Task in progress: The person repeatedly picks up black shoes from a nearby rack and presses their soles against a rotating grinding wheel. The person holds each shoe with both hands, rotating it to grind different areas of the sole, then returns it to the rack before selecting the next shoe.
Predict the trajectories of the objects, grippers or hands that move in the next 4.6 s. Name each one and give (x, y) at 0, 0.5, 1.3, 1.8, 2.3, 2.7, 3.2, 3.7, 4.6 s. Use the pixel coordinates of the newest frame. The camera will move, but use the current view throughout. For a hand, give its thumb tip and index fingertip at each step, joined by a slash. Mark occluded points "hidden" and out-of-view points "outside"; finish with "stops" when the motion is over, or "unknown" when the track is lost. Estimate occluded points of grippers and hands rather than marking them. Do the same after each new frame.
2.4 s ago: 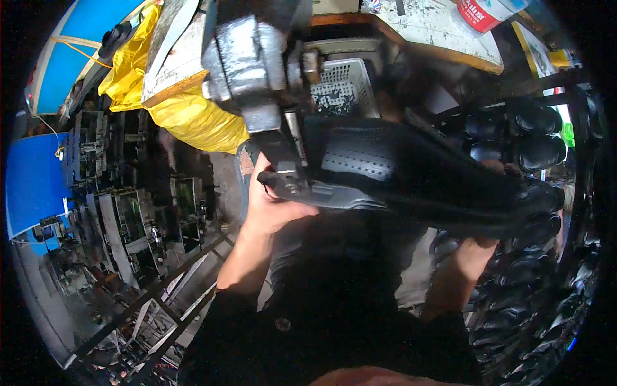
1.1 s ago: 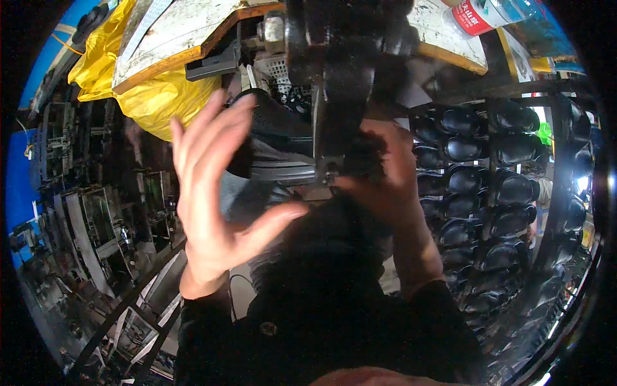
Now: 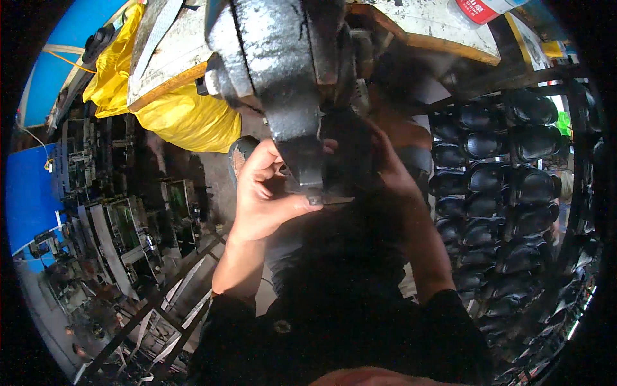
black perforated slip-on shoe: (342, 164) (389, 146) (373, 162) (291, 162) (314, 171) (334, 169) (358, 158) (372, 160) (454, 327)
left hand: (324, 208)/(308, 148) (323, 200)/(304, 135) (247, 174)/(263, 137) (190, 192)/(161, 162) (311, 205)/(307, 120) (334, 216)/(295, 128) (334, 208)/(295, 135) (303, 203)/(277, 141) (344, 185)/(351, 162)
right hand: (361, 189)/(368, 120) (438, 169)/(460, 100) (497, 158)/(493, 109) (351, 214)/(378, 108) (331, 211)/(343, 116) (356, 205)/(378, 130) (420, 182)/(431, 140) (458, 200)/(480, 136) (444, 329)/(453, 331)

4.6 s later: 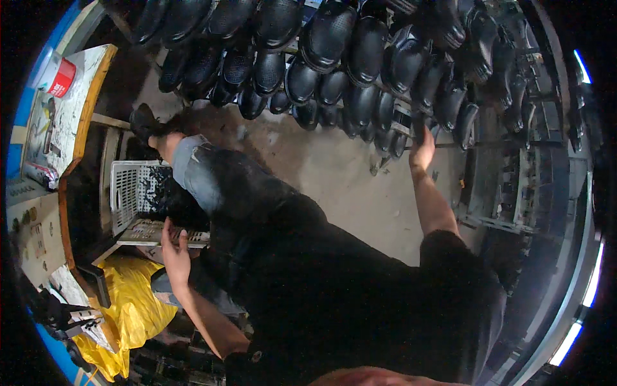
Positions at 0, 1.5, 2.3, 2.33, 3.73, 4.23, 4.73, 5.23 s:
black perforated slip-on shoe: hidden (354, 174) (145, 226) (144, 227) (114, 298) (118, 293) (118, 294) (134, 262)
left hand: (182, 234)/(168, 221) (182, 239)/(170, 229) (134, 298)/(116, 271) (133, 300)/(113, 273) (143, 350)/(126, 337) (129, 307)/(93, 310) (132, 298)/(110, 295) (135, 302)/(109, 295)
right hand: (417, 138)/(425, 127) (351, 176)/(349, 170) (196, 150)/(188, 131) (197, 148)/(187, 129) (126, 263)/(95, 231) (127, 290)/(101, 267) (133, 291)/(95, 272) (161, 250)/(128, 220)

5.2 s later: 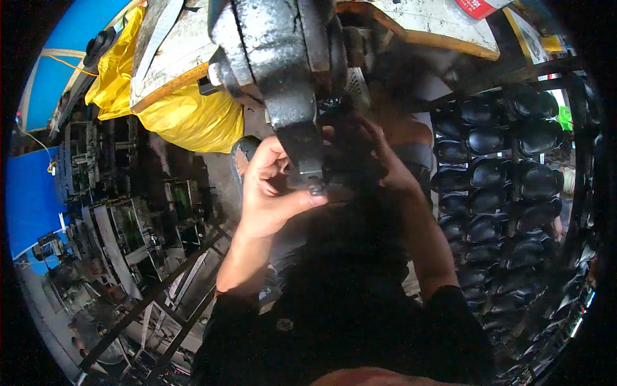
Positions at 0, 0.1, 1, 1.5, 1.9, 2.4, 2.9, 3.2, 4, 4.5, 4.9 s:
black perforated slip-on shoe: (342, 162) (350, 155) (391, 143) (379, 151) (312, 155) (322, 168) (342, 157) (343, 154) (380, 143) (369, 154) (369, 161)
left hand: (327, 203)/(305, 143) (328, 205)/(307, 142) (298, 183)/(284, 130) (255, 175)/(269, 132) (211, 182)/(206, 147) (318, 203)/(295, 118) (337, 206)/(301, 128) (331, 210)/(292, 138) (297, 193)/(289, 134) (330, 202)/(307, 186) (315, 206)/(303, 209)
right hand: (351, 183)/(355, 119) (366, 181)/(368, 117) (469, 169)/(485, 95) (444, 188)/(471, 109) (382, 208)/(404, 110) (345, 211)/(348, 111) (349, 198)/(373, 116) (365, 191)/(373, 145) (452, 174)/(460, 120) (492, 103)/(446, 52) (509, 101)/(438, 29)

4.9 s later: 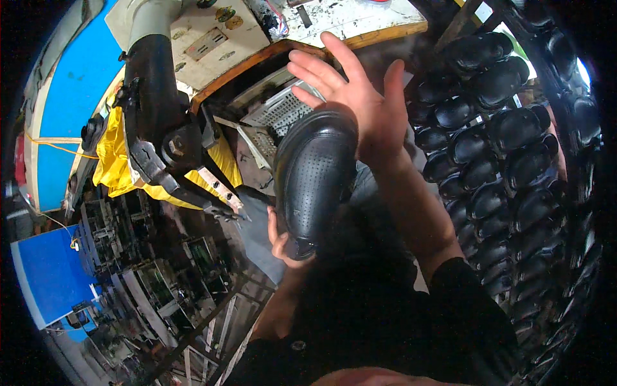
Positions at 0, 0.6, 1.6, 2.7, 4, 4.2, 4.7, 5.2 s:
black perforated slip-on shoe: (314, 179) (427, 195) (485, 288) hidden hidden hidden hidden hidden
black perforated slip-on shoe: hidden hidden hidden (415, 111) (339, 180) (336, 184) (345, 173) (329, 165)
left hand: (299, 230)/(286, 235) (309, 174)/(303, 150) (312, 198)/(313, 179) (316, 202)/(313, 187) (258, 216)/(278, 179) (286, 226)/(262, 175) (292, 233)/(254, 191) (269, 228)/(228, 190)
right hand: (415, 64)/(324, 39) (457, 222)/(456, 213) (476, 312)/(474, 303) (407, 125)/(413, 120) (420, 176)/(429, 156) (418, 171)/(434, 131) (444, 156)/(444, 129) (442, 128)/(434, 99)

